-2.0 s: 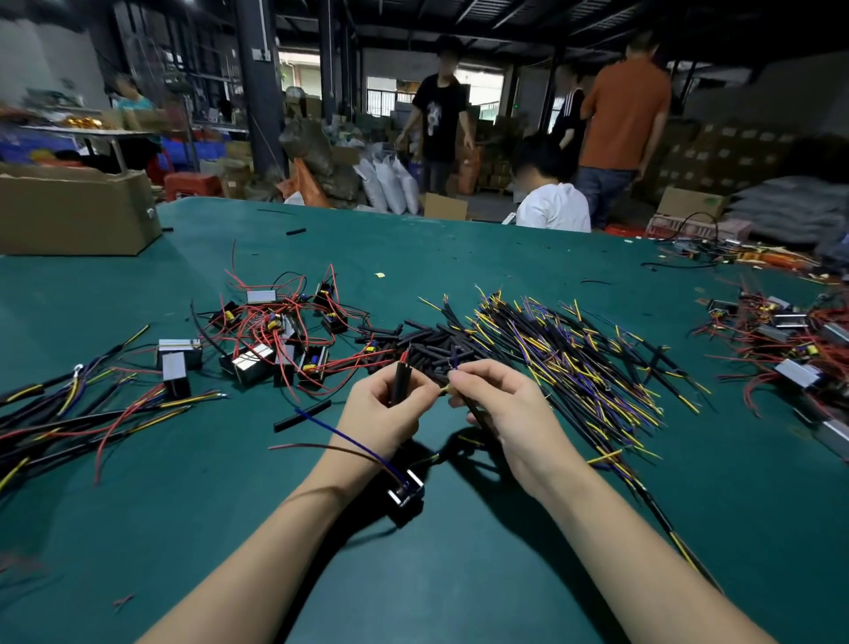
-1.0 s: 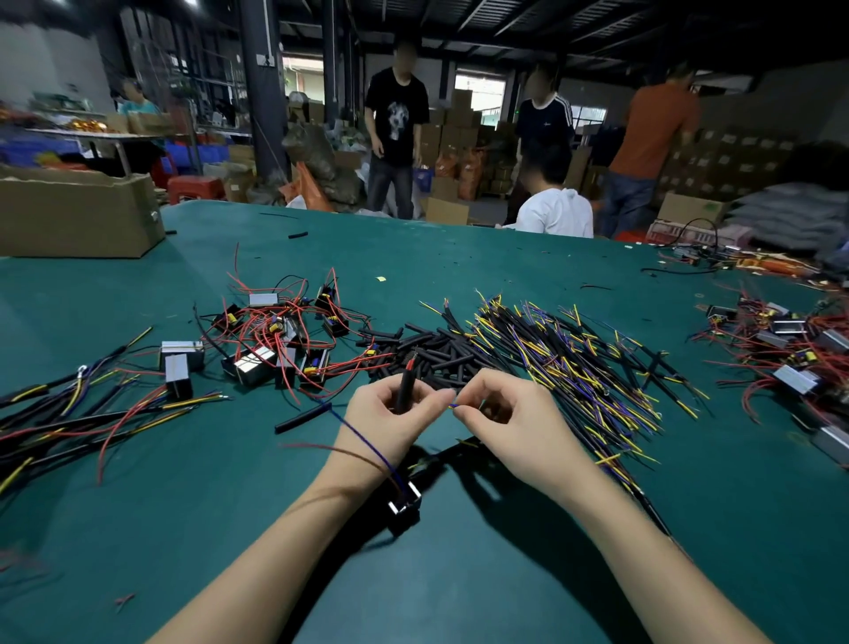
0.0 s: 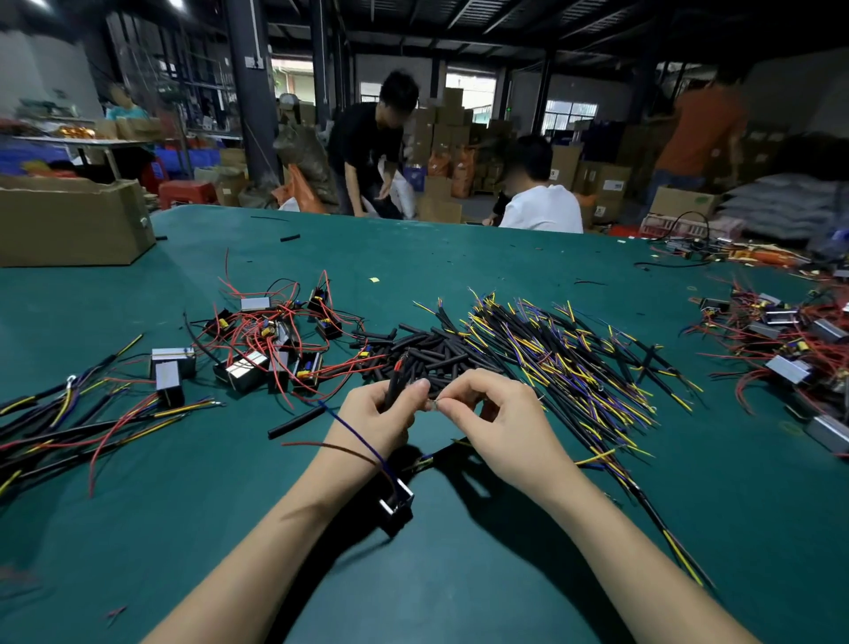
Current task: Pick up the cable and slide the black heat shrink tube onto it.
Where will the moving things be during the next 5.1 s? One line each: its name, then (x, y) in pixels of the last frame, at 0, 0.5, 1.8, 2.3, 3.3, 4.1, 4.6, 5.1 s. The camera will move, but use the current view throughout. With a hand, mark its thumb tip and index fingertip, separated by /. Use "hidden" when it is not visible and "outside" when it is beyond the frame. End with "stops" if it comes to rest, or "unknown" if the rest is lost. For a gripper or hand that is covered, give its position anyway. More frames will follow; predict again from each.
black module assembly with red and blue wires: (395, 498) (392, 497) (384, 507) (384, 508) (383, 518) (362, 515) (335, 512) (342, 515)
black cable with yellow and purple wires: (475, 412) (471, 414) (472, 404) (472, 408) (477, 406) (485, 403) (464, 431) (468, 440)
left hand: (431, 377)/(430, 414) (428, 388)/(422, 411) (423, 393)/(435, 396) (429, 384)/(438, 386) (439, 371)/(444, 394) (449, 391)/(446, 399) (431, 400)/(419, 435) (440, 423)/(436, 419)
right hand: (440, 401)/(440, 410) (435, 404)/(440, 415) (455, 385)/(451, 389) (464, 391)/(442, 383) (456, 384)/(446, 382) (455, 393)/(455, 402) (450, 412)/(452, 424) (452, 417)/(451, 430)

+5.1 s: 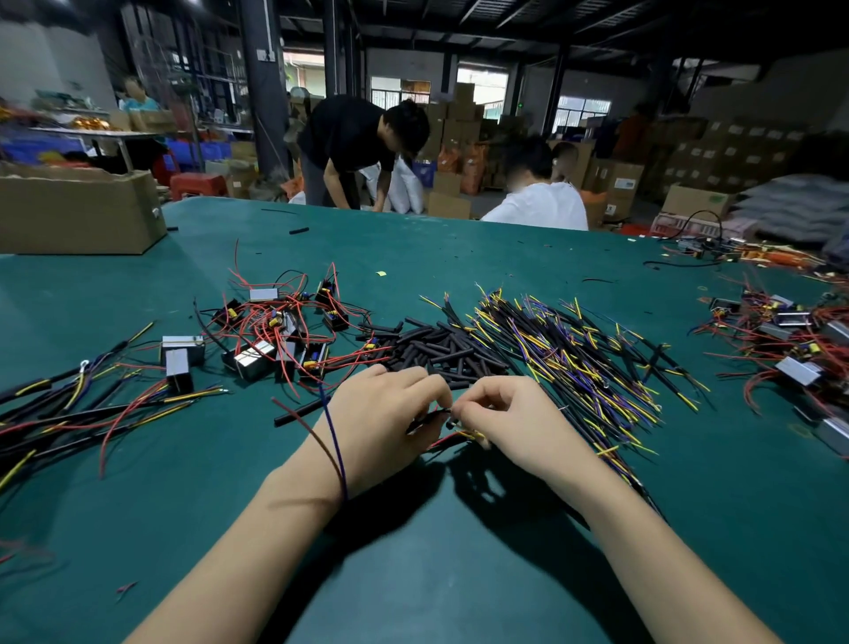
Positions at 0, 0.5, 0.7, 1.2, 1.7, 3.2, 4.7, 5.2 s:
black module assembly with red and blue wires: (345, 502) (348, 506) (346, 512) (371, 531) (369, 532) (372, 486) (339, 525) (351, 502)
black cable with yellow and purple wires: (471, 433) (472, 437) (478, 422) (482, 416) (481, 416) (487, 401) (461, 418) (471, 412)
black heat shrink tube: hidden hidden hidden hidden hidden (408, 390) (394, 412) (408, 404)
left hand: (444, 415)/(440, 411) (454, 412)/(436, 426) (448, 412)/(437, 425) (449, 412)/(447, 407) (447, 402)/(446, 413) (439, 390)/(444, 396) (434, 396)/(421, 409) (436, 397)/(439, 394)
right hand: (455, 409)/(455, 422) (456, 414)/(460, 427) (451, 418)/(460, 430) (453, 407)/(454, 420) (452, 409)/(456, 423) (462, 384)/(462, 395) (456, 383)/(457, 403) (447, 398)/(439, 402)

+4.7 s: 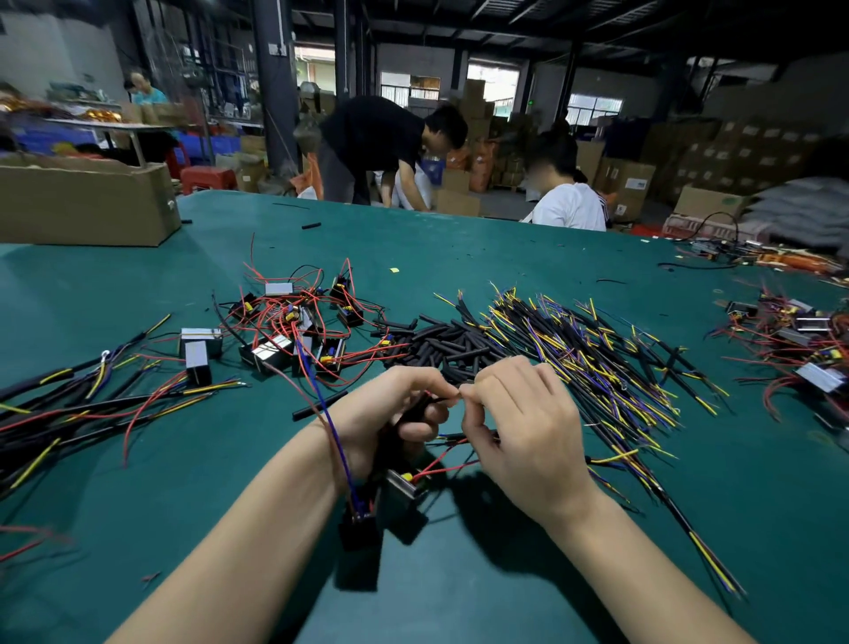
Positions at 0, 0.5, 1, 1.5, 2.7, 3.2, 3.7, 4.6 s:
black module assembly with red and blue wires: (361, 520) (372, 498) (374, 531) (354, 511) (350, 515) (370, 507) (349, 516) (353, 522)
black heat shrink tube: (415, 409) (428, 401) (423, 412) (418, 423) (419, 406) (435, 417) hidden hidden
left hand: (455, 394)/(444, 407) (457, 395)/(460, 392) (464, 398)/(461, 408) (431, 386)/(449, 394) (467, 428)/(469, 409) (470, 434)/(464, 419) (473, 395)/(476, 404) (457, 383)/(460, 398)
right hand: (478, 381)/(479, 401) (467, 396)/(459, 400) (481, 382)/(480, 397) (464, 396)/(458, 423) (476, 399)/(473, 378) (461, 413)/(461, 388) (475, 393)/(476, 376) (472, 409)/(465, 418)

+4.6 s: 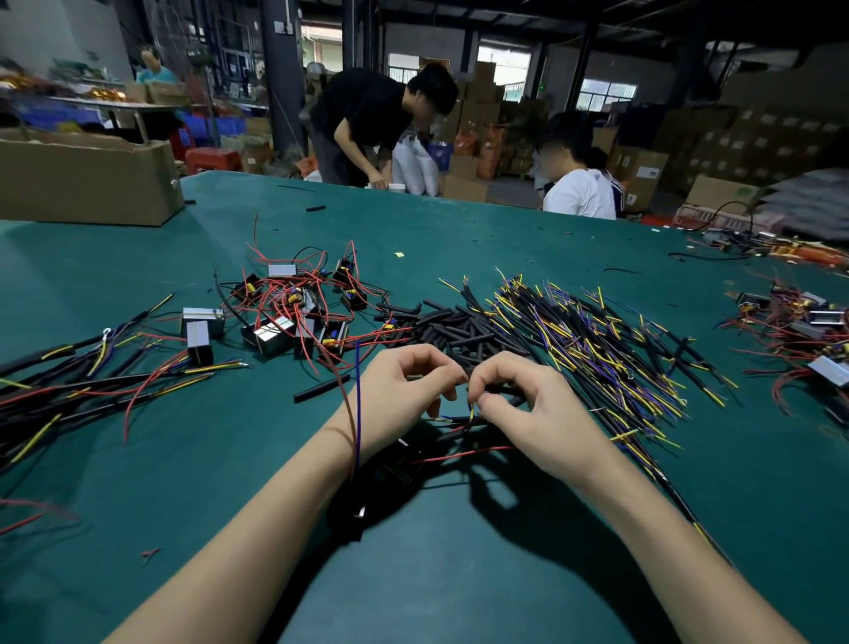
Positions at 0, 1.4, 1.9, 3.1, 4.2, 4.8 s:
black module assembly with red and blue wires: (353, 505) (348, 504) (348, 505) (342, 484) (332, 498) (361, 487)
black heat shrink tube: hidden (411, 390) (401, 402) (421, 403) hidden (434, 401)
left hand: (461, 368)/(463, 383) (441, 392)/(444, 382) (430, 374)/(432, 379) (452, 373)/(452, 385) (438, 401)/(447, 412) (472, 402)/(458, 383)
right hand: (475, 395)/(468, 403) (465, 385)/(466, 376) (467, 384)/(466, 377) (458, 391)/(456, 398) (457, 402)/(453, 408) (465, 386)/(464, 395)

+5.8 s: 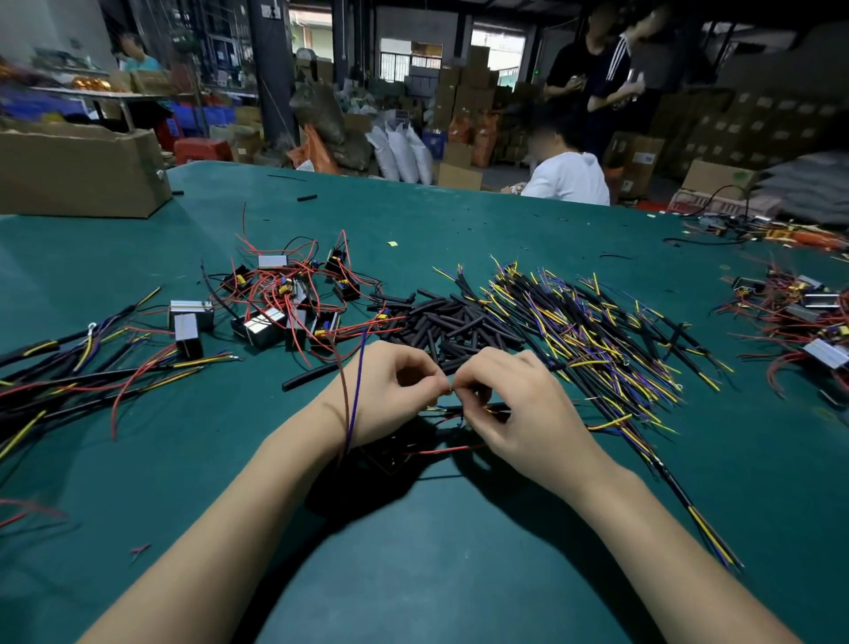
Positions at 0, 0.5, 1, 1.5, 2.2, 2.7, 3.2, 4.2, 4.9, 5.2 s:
black module assembly with red and blue wires: (342, 478) (350, 480) (344, 476) (354, 458) (356, 443) (359, 440) (370, 444) (372, 430) (372, 436) (377, 441)
black cable with yellow and purple wires: (478, 401) (480, 394) (483, 400) (482, 388) (490, 386) (482, 392) (484, 385) (488, 388) (488, 398) (487, 398)
black heat shrink tube: hidden hidden hidden (441, 383) (449, 374) (450, 384) (455, 376) (445, 384) (451, 393) (457, 393)
left hand: (448, 379)/(446, 394) (460, 380)/(458, 378) (453, 380)/(458, 395) (428, 397)/(430, 391) (438, 379)/(447, 371) (440, 385)/(449, 374) (454, 377)/(449, 361) (432, 373)/(452, 372) (446, 391)/(450, 394) (448, 389)/(452, 393)
right hand: (464, 389)/(458, 394) (470, 378)/(467, 380) (470, 373)/(467, 385) (468, 376)/(466, 382) (473, 376)/(475, 367) (468, 387)/(472, 392) (475, 375)/(476, 370) (465, 385)/(463, 391) (456, 397)/(462, 405) (460, 395)/(465, 404)

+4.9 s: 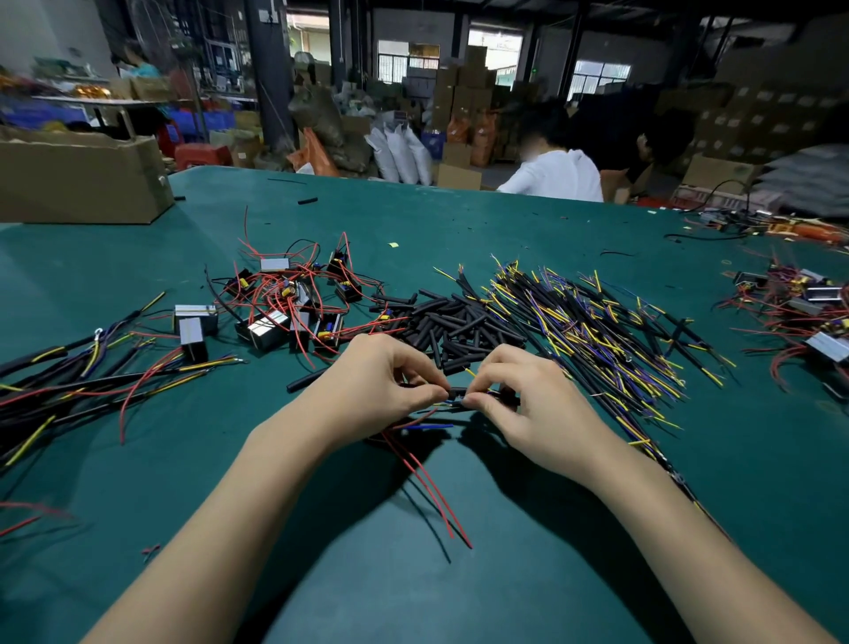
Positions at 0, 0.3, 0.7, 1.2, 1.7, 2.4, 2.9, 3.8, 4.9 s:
left hand: (449, 390)/(453, 393) (451, 387)/(455, 392) (456, 387)/(456, 396) (446, 387)/(454, 395) (448, 385)/(451, 393) (453, 381)/(448, 400) (450, 394)/(442, 404) (457, 377)/(453, 395) (441, 398)/(432, 360)
right hand: (459, 395)/(465, 404) (463, 393)/(468, 403) (462, 390)/(472, 398) (462, 389)/(472, 397) (462, 388)/(472, 395) (461, 387)/(469, 393) (458, 388)/(469, 394) (475, 384)/(468, 382) (481, 389)/(467, 369)

